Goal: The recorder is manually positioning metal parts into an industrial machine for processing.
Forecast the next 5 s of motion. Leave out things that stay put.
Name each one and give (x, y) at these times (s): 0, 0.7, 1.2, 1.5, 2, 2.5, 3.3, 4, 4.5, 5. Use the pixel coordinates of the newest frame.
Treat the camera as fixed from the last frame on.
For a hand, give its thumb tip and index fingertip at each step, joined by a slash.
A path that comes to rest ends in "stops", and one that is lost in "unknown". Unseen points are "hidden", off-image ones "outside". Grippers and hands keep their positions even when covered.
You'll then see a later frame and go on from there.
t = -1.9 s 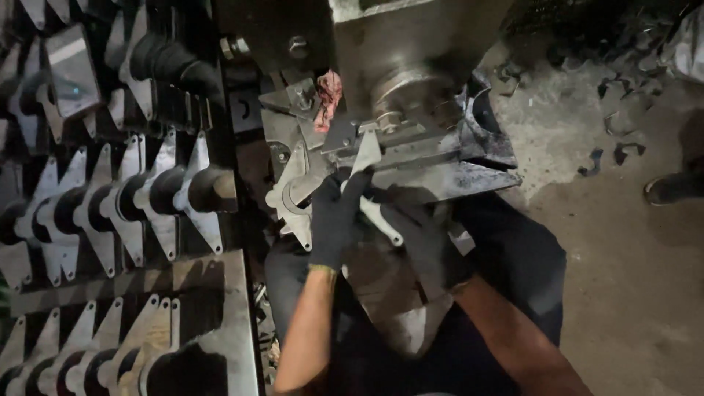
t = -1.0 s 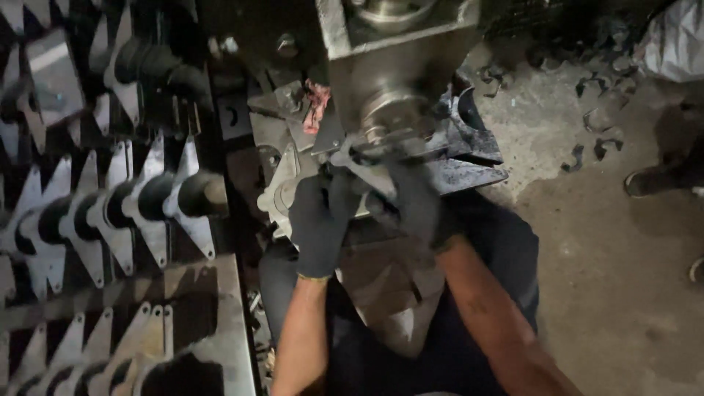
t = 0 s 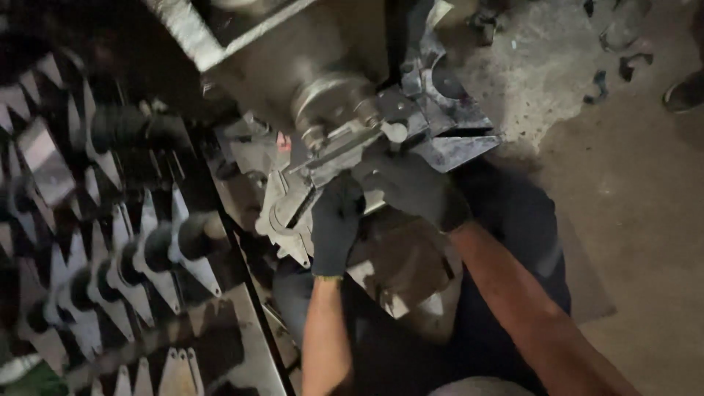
gray winged metal plate: (361, 148) (357, 151) (388, 116) (353, 140) (358, 125) (362, 136) hidden hidden hidden hidden
gray winged metal plate: (274, 223) (274, 223) (274, 223) (274, 223) (274, 223) (274, 223) (301, 209) (331, 166) (333, 169) (346, 161)
left hand: (354, 190)/(355, 175) (357, 194)/(357, 190) (377, 143)/(376, 119) (347, 182)/(325, 166) (344, 168)/(335, 166) (346, 168)/(338, 170) (296, 196)/(295, 203) (327, 173)/(342, 196) (334, 187)/(338, 196) (354, 175)/(334, 150)
right hand: (376, 187)/(358, 173) (363, 176)/(363, 143) (397, 156)/(404, 122) (389, 159)/(388, 135) (392, 142)/(390, 124) (390, 144)/(392, 129) (413, 186)/(417, 167) (369, 177)/(366, 190) (368, 174)/(364, 186) (387, 169)/(372, 165)

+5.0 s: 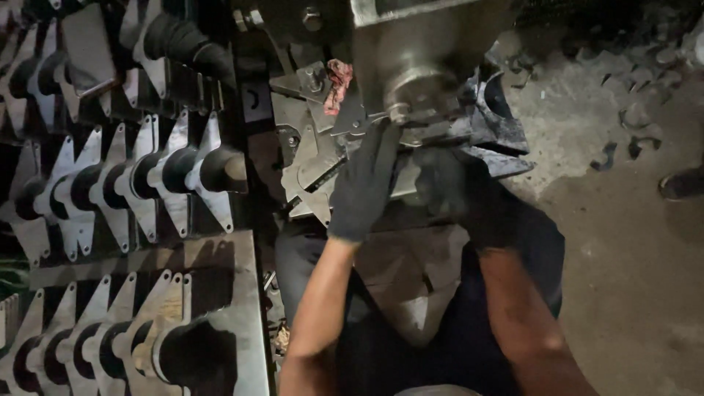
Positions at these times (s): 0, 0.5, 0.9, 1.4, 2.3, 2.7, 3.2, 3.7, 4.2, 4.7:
gray winged metal plate: (401, 143) (377, 157) (414, 137) (413, 126) (450, 122) (411, 130) (417, 124) (412, 135) (536, 98) hidden
gray winged metal plate: (297, 178) (297, 178) (297, 178) (297, 178) (297, 178) (297, 178) (297, 178) (297, 178) (307, 164) (384, 165)
left hand: (397, 162)/(392, 129) (372, 159)/(375, 147) (383, 177)/(385, 165) (381, 177)/(382, 169) (435, 146)/(430, 126) (389, 165)/(375, 154) (387, 155)/(385, 152) (378, 161)/(372, 147) (306, 167)/(290, 170) (383, 162)/(388, 175)
right hand: (433, 166)/(415, 159) (414, 194)/(408, 194) (401, 173)/(395, 163) (397, 171)/(393, 157) (445, 159)/(458, 134) (430, 157)/(440, 136) (443, 149)/(445, 129) (434, 153)/(443, 140) (527, 114)/(515, 113) (410, 201)/(398, 193)

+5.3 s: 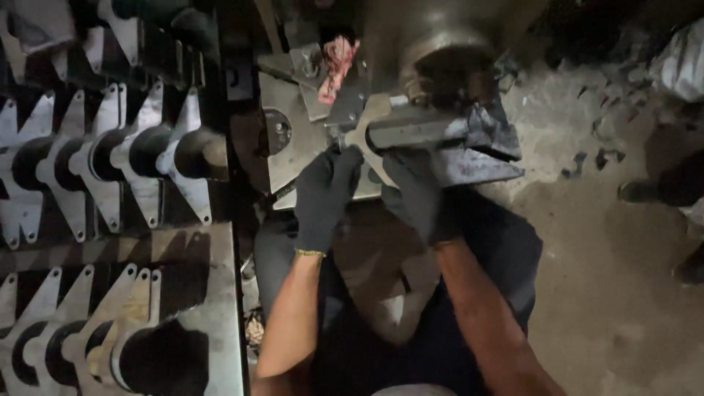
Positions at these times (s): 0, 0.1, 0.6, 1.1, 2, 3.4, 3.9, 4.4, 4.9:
gray winged metal plate: (361, 137) (358, 143) (388, 143) (357, 165) (388, 128) (388, 116) (393, 120) (390, 124) hidden
left hand: (354, 156)/(349, 182) (358, 160)/(353, 179) (370, 176)/(363, 151) (336, 149)/(339, 143) (355, 176)/(358, 172) (358, 149)/(352, 137) (361, 149)/(355, 136) (318, 149)/(303, 131) (327, 174)/(317, 156)
right hand: (392, 170)/(386, 167) (388, 162)/(380, 172) (397, 182)/(393, 153) (427, 153)/(404, 136) (373, 169)/(369, 159) (414, 144)/(419, 125) (419, 144)/(422, 129) (416, 150)/(426, 120) (487, 134)/(446, 134)

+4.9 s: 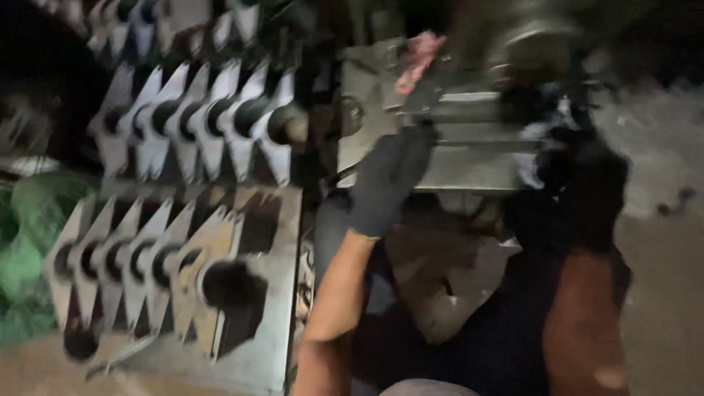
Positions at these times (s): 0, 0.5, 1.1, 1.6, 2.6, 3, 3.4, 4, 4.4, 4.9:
stack of winged metal plates: (200, 284) (200, 284) (197, 288) (198, 293) (224, 292) (238, 279) (232, 287) (272, 284) (337, 220) (357, 150)
rust-stained winged metal plate: hidden (163, 290) (159, 297) (157, 302) (182, 294) (212, 258) (211, 267) (267, 265) (338, 201) (361, 129)
left hand: (424, 159)/(418, 140) (342, 320)/(338, 288) (178, 373)/(185, 353) (203, 358)/(193, 335) (206, 328)/(187, 327) (221, 275)/(179, 260) (215, 274)/(195, 272) (269, 266)/(248, 249) (336, 212)/(312, 179) (355, 141)/(348, 107)
right hand: (613, 144)/(559, 140) (359, 269)/(347, 242) (217, 345)/(202, 301) (199, 335)/(189, 305) (277, 305)/(264, 274) (279, 322)/(263, 299) (263, 331)/(263, 309) (305, 328)/(300, 284) (356, 265)/(353, 245) (369, 217)/(366, 196)

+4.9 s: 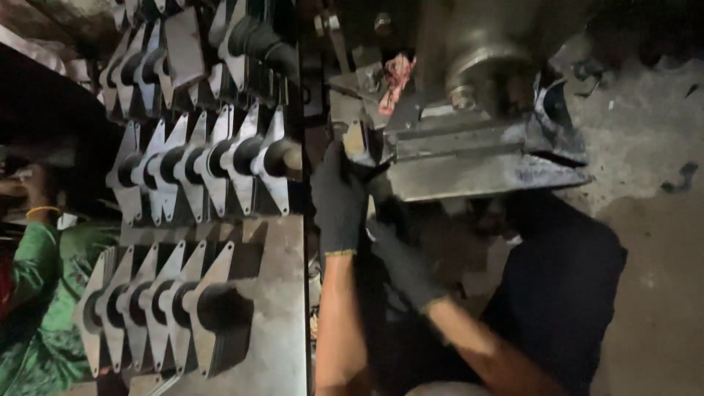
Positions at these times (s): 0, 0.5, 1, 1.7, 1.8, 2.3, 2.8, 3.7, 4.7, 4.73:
stack of winged metal plates: (354, 174) (347, 162) (346, 151) (338, 139) (338, 142) (348, 138) (352, 135) (346, 136) (342, 145) (341, 147)
rust-stained winged metal plate: (353, 156) (345, 144) (344, 140) (333, 131) (334, 134) (341, 117) (349, 116) (437, 139) (425, 139) (425, 139)
left hand: (348, 169)/(337, 139) (342, 159)/(331, 130) (338, 140)/(329, 113) (320, 125)/(304, 122) (322, 128)/(310, 136) (325, 126)/(318, 138) (329, 123)/(323, 132) (443, 175)/(446, 170) (395, 187)/(360, 182) (395, 188)/(361, 183)
right hand: (374, 238)/(369, 217) (377, 223)/(368, 219) (381, 182)/(375, 180) (416, 201)/(402, 204) (424, 205)/(411, 204) (425, 232)/(408, 223) (433, 222)/(424, 213) (467, 190)/(466, 157) (447, 155)/(445, 165) (447, 154)/(447, 166)

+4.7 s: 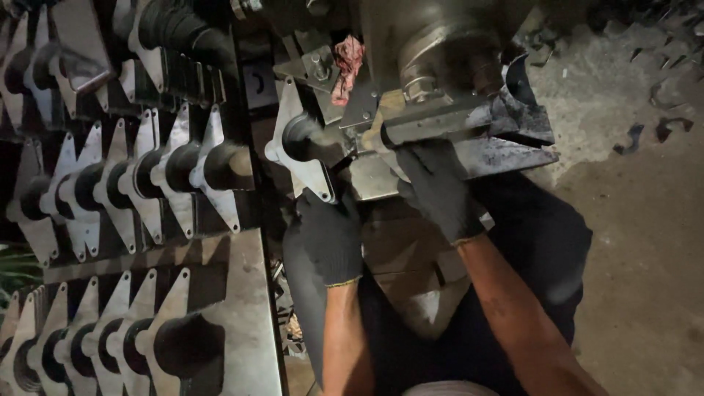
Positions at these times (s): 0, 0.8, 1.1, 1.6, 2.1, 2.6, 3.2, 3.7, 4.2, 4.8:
rust-stained winged metal plate: (374, 136) (374, 128) (371, 123) (371, 134) (410, 130) (443, 123) (432, 125) (460, 122) (421, 123) (416, 96)
left hand: (347, 190)/(310, 188) (361, 189)/(309, 184) (415, 231)/(387, 218) (408, 226)/(403, 211) (407, 139)/(386, 98) (412, 182)/(412, 159) (406, 184)/(411, 168) (423, 176)/(430, 154) (429, 145)/(413, 116) (388, 138)/(381, 131)
right hand: (398, 152)/(399, 163) (400, 145)/(401, 155) (400, 142)/(396, 152) (399, 161)/(396, 142) (443, 148)/(427, 142) (417, 170)/(413, 163) (411, 163)/(403, 148) (451, 153)/(473, 116) (440, 147)/(456, 114) (451, 129)/(452, 108)

